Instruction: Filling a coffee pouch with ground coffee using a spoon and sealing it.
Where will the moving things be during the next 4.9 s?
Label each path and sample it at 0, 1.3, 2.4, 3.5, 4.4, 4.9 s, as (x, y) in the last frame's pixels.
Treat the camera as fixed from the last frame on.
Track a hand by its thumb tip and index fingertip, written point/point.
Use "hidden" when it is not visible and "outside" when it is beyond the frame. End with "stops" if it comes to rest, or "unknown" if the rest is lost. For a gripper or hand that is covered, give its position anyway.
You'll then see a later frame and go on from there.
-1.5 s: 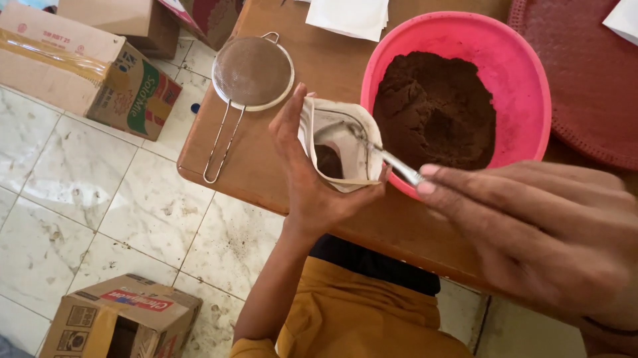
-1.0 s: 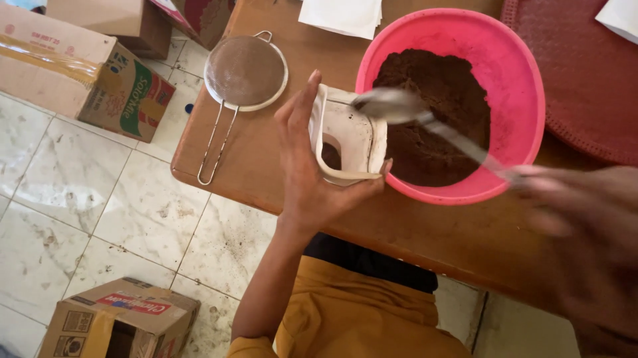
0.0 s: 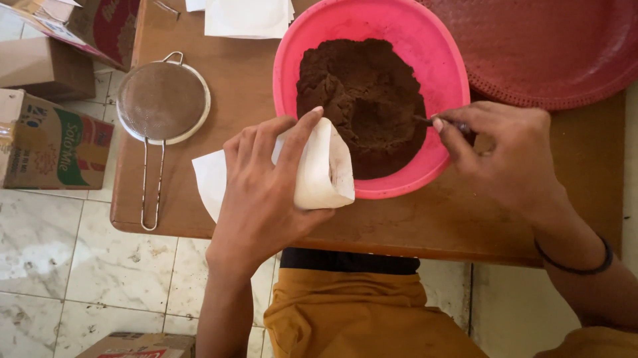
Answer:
white coffee pouch with window: (304, 171) (327, 138) (328, 120) (333, 123) (342, 118) (352, 113)
metal spoon: (431, 122) (470, 84) (470, 89) (457, 85) (441, 71) (431, 60)
left hand: (337, 204)/(315, 113) (356, 179)/(339, 70) (355, 166)/(355, 56) (353, 168)/(367, 69) (361, 164)/(373, 56) (370, 163)/(379, 49)
right hand: (436, 122)/(437, 118) (511, 53)/(506, 56) (513, 51)/(505, 50) (484, 36)/(489, 57) (477, 13)/(469, 45) (455, 10)/(449, 45)

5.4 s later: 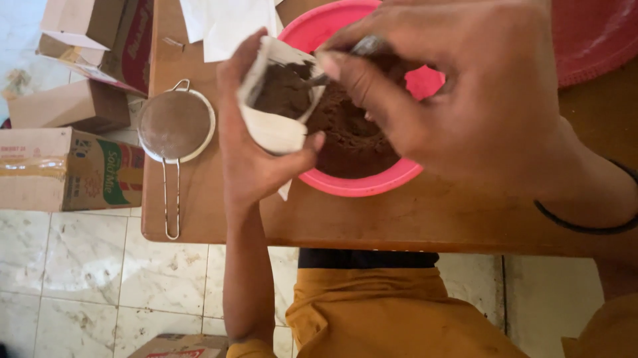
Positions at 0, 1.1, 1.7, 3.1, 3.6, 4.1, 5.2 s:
white coffee pouch with window: (279, 109) (215, 164) (221, 160) (250, 172) (245, 186) (238, 180) (393, 130)
metal spoon: (324, 76) (227, 193) (238, 184) (403, 152) (398, 100) (368, 90) hidden
pink bowl of ground coffee: (351, 104) (351, 104) (351, 104) (351, 104) (335, 59) (316, 58) (316, 58)
left hand: (324, 131)/(256, 36) (267, 173)/(158, 135) (280, 165)/(157, 132) (271, 188)/(311, 184) (283, 195)/(299, 186) (309, 205)/(279, 163) (391, 174)/(386, 163)
right hand: (321, 56)/(326, 58) (290, 201)/(259, 209) (294, 190)/(263, 197) (387, 207)/(403, 146) (372, 133)/(392, 96) (338, 243)/(339, 150) (393, 209)/(404, 183)

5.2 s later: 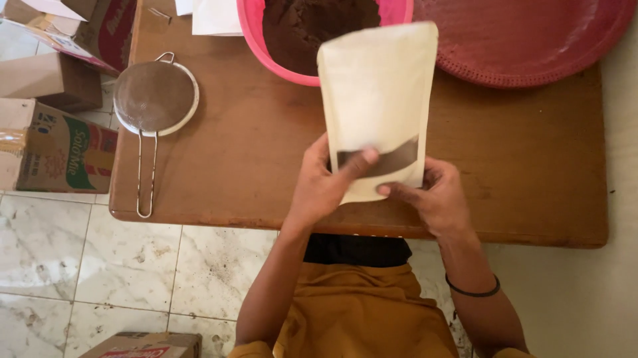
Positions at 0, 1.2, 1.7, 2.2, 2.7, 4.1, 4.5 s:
white coffee pouch with window: (377, 111) (369, 114) (388, 120) (375, 104) (379, 104) (386, 149) (377, 151)
left hand: (374, 151)/(370, 142) (352, 157)/(348, 174) (390, 180)/(370, 169) (358, 154)/(353, 166) (364, 161)/(356, 168) (377, 174)/(363, 175) (375, 163)/(364, 178)
right hand: (373, 191)/(384, 167) (390, 160)/(393, 152) (380, 157)/(388, 155) (365, 184)/(382, 157) (377, 166)/(386, 151) (376, 174)/(388, 158) (389, 151)/(389, 154)

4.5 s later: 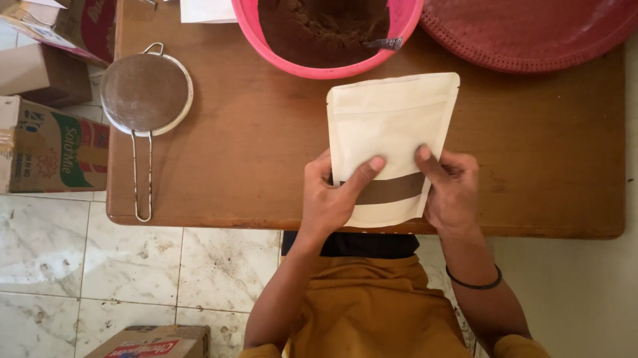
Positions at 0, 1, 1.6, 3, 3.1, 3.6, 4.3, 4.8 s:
white coffee pouch with window: (389, 147) (383, 181) (384, 186) (383, 186) (379, 182) (388, 186) (390, 181) (389, 176)
left hand: (388, 162)/(376, 178) (399, 169)/(376, 179) (390, 152)/(373, 171) (390, 155)/(373, 168) (382, 154)/(366, 165) (386, 157)/(372, 155) (371, 148)/(358, 149) (348, 142)/(349, 151)
right hand: (402, 147)/(400, 149) (394, 168)/(407, 158) (392, 163)/(399, 159) (397, 162)/(407, 158) (393, 158)/(404, 153) (410, 161)/(423, 150) (420, 151)/(432, 142) (435, 141)/(438, 143)

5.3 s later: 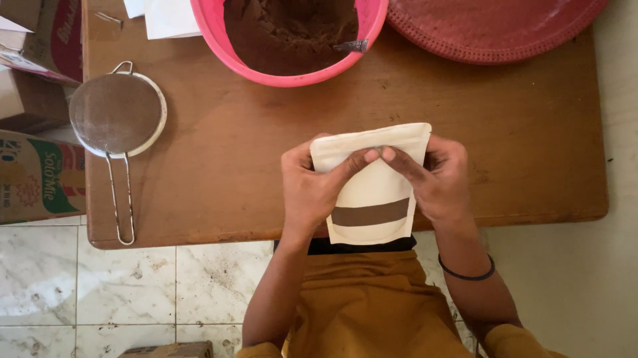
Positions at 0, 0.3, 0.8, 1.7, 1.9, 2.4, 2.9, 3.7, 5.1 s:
white coffee pouch with window: (371, 185) (371, 182) (369, 173) (372, 164) (374, 161) (372, 142) (372, 136) (365, 115) (368, 86)
left hand: (383, 153)/(363, 154) (356, 135)/(347, 165) (334, 133)/(336, 123) (336, 137)/(332, 132) (381, 154)/(358, 140) (378, 155)/(357, 140) (343, 151)/(348, 155) (367, 164)/(351, 159) (346, 156)/(346, 167)
right hand: (384, 155)/(392, 149) (400, 139)/(405, 138) (418, 118)/(406, 137) (404, 124)/(413, 118) (386, 132)/(400, 118) (411, 126)/(404, 125) (411, 126)/(404, 143) (378, 136)/(382, 137) (402, 145)/(398, 153)

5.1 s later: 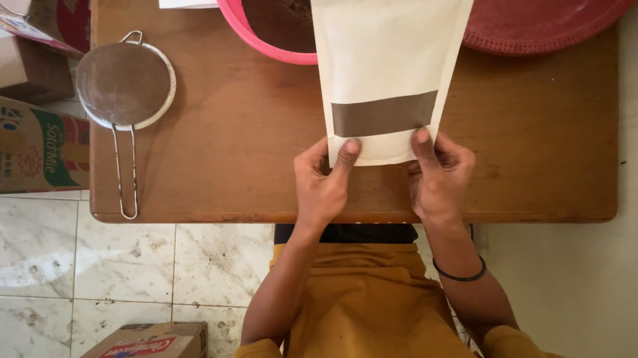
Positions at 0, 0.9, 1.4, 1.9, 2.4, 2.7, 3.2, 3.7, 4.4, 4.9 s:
white coffee pouch with window: (387, 70) (354, 82) (370, 77) (386, 94) (378, 118) (379, 127) (379, 152) (381, 169) (384, 188) (385, 185)
left hand: (359, 141)/(358, 152) (362, 161)/(360, 161) (349, 150)/(349, 176) (387, 159)/(364, 172) (389, 166)/(365, 171) (387, 163)/(364, 175) (386, 179)/(363, 177) (383, 165)/(360, 180) (393, 147)/(371, 169) (395, 153)/(373, 174)
right hand: (416, 133)/(411, 142) (381, 164)/(418, 119) (400, 151)/(405, 140) (389, 154)/(394, 142) (385, 161)/(396, 143) (383, 168)/(396, 140) (391, 168)/(401, 149) (395, 167)/(403, 161) (395, 156)/(404, 157) (400, 155)/(411, 155)

